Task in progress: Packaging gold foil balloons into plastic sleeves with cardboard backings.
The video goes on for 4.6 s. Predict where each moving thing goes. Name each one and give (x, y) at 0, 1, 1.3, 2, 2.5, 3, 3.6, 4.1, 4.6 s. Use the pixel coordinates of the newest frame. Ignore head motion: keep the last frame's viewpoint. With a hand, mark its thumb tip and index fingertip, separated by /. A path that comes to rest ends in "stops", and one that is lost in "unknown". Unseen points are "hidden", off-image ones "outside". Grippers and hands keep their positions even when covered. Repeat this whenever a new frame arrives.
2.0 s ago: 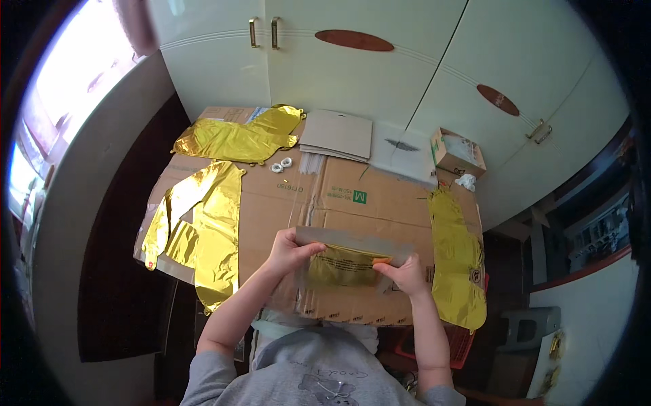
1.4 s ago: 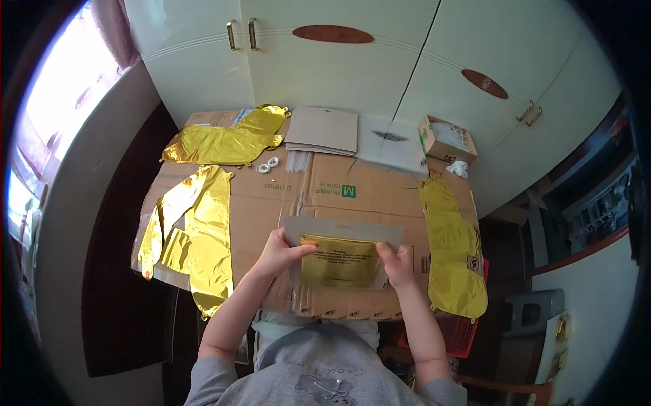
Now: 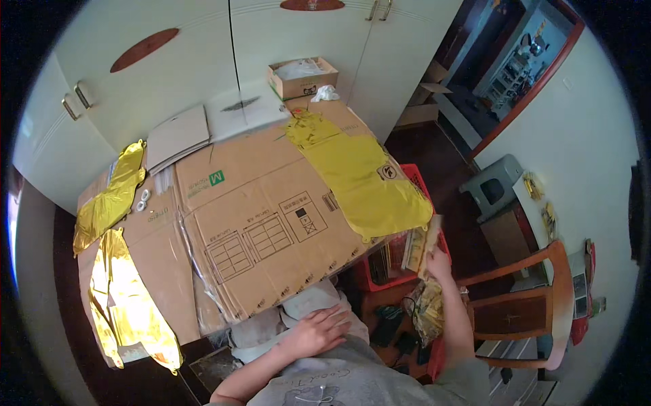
gold foil letter A balloon: (130, 296) (130, 296) (130, 296) (130, 296) (130, 296) (130, 296) (131, 298) (105, 298) (107, 294)
left hand: (343, 342)/(348, 325) (297, 327)/(292, 316) (260, 351)/(258, 345) (225, 360)/(228, 360) (228, 387)/(224, 393) (167, 384)/(162, 383) (168, 354)/(164, 356) (72, 330)/(73, 333) unknown
right hand: (428, 253)/(430, 250) (292, 317)/(289, 312) (256, 339)/(253, 331) (240, 357)/(239, 351) outside outside (211, 382)/(203, 384) (149, 311)/(135, 296) (149, 315)/(134, 300)

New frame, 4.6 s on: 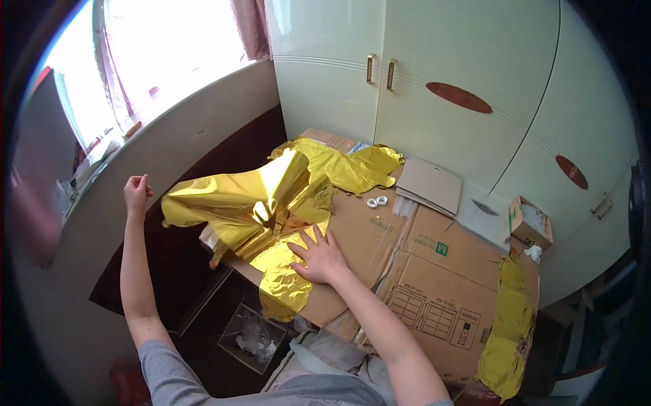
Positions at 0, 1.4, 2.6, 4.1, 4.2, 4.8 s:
gold foil letter A balloon: (259, 203) (257, 191) (178, 214) (415, 305) (409, 302) (422, 300)
left hand: (148, 175)/(149, 181) (244, 175)/(239, 178) (93, 206)/(95, 212) (408, 231)/(402, 227) (410, 263)/(408, 236) (408, 293)/(420, 265)
right hand: (293, 264)/(291, 242) (294, 227)/(299, 206) unknown

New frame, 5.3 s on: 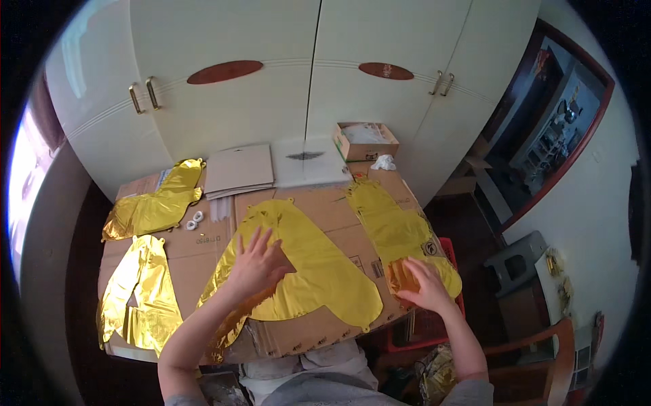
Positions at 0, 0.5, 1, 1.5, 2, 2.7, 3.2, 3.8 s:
gold foil letter L balloon: (400, 235) (400, 235) (404, 240) (405, 242) (405, 239) (422, 222) (407, 234) (294, 279)
left hand: (284, 269)/(277, 241) (374, 297)/(379, 278) (375, 300)/(385, 282) (375, 298)/(388, 280) (387, 295)/(389, 282) (395, 252)/(392, 224) (385, 237)/(380, 213) (254, 196)/(271, 202)
right hand: (398, 292)/(406, 262) (401, 298)/(404, 291) (402, 294)/(404, 290) (405, 286)/(409, 287) (414, 272)/(416, 269) (466, 215)/(463, 212) (426, 290)/(421, 288) (316, 348)/(307, 341)

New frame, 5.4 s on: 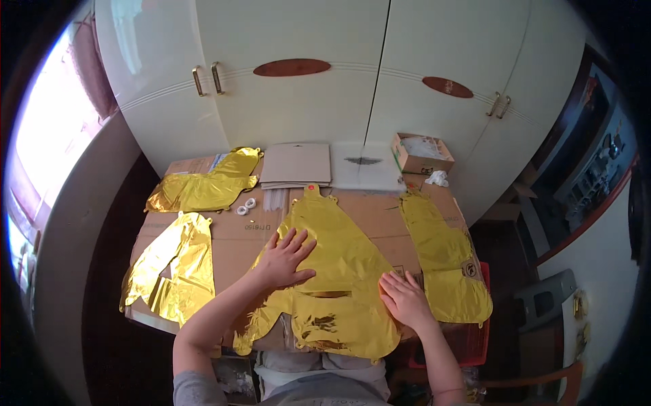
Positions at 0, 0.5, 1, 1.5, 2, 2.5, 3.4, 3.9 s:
gold foil letter L balloon: (209, 188) (209, 188) (209, 188) (209, 188) (209, 188) (209, 188) (199, 184) (191, 189)
left hand: (313, 274)/(312, 240) (312, 270)/(311, 237) (314, 273)/(313, 237) (307, 233)/(300, 207) (288, 207)/(286, 194) (260, 198)/(257, 185) (225, 211)/(224, 208) (220, 205)/(224, 194)

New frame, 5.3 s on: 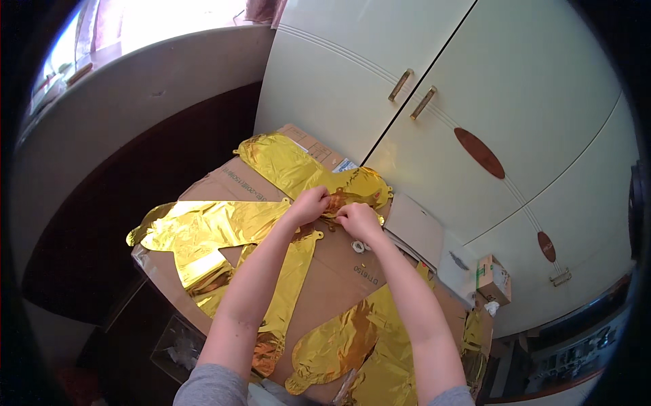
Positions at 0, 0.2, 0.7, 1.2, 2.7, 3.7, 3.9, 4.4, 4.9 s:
gold foil letter L balloon: (315, 180) (316, 179) (315, 179) (315, 179) (327, 166) (436, 233) (445, 278) (506, 347) (449, 378)
left hand: (329, 199)/(326, 197) (330, 199)/(328, 197) (328, 204)/(328, 200) (331, 209)/(327, 204) (284, 136)/(285, 132) (447, 194)/(454, 188) (478, 249)/(485, 230) (430, 347)/(436, 329) (433, 284)/(446, 278)
right hand: (339, 218)/(339, 217) (338, 218)/(341, 215) (344, 211)/(344, 208) (344, 203)/(347, 201) (338, 222)/(357, 202) (362, 274)/(445, 226) (479, 289)/(481, 281) (570, 346)/(568, 339) outside

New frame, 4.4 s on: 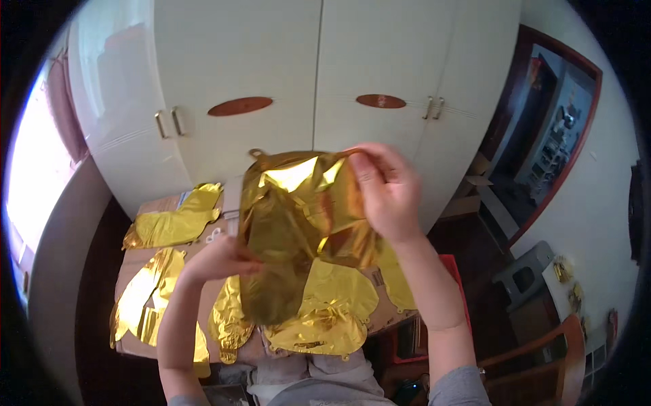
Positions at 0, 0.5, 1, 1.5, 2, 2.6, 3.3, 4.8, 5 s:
gold foil letter L balloon: (295, 218) (303, 276) (301, 296) (299, 296) (300, 297) (302, 303) stops
left hand: (260, 264)/(260, 249) (253, 221)/(258, 209) (260, 258)/(271, 245) (276, 268)/(271, 244) (294, 283)/(290, 255) (296, 285)/(290, 255) (295, 285)/(290, 255) (287, 277)/(284, 257) (302, 292)/(308, 276)
right hand: (351, 156)/(346, 153) (357, 322)/(348, 321) (329, 353)/(321, 349) (326, 353)/(320, 348) (326, 354)/(321, 348) (331, 267)/(335, 253) (324, 259)/(330, 247) (318, 291)/(308, 255) (318, 291)/(307, 254)

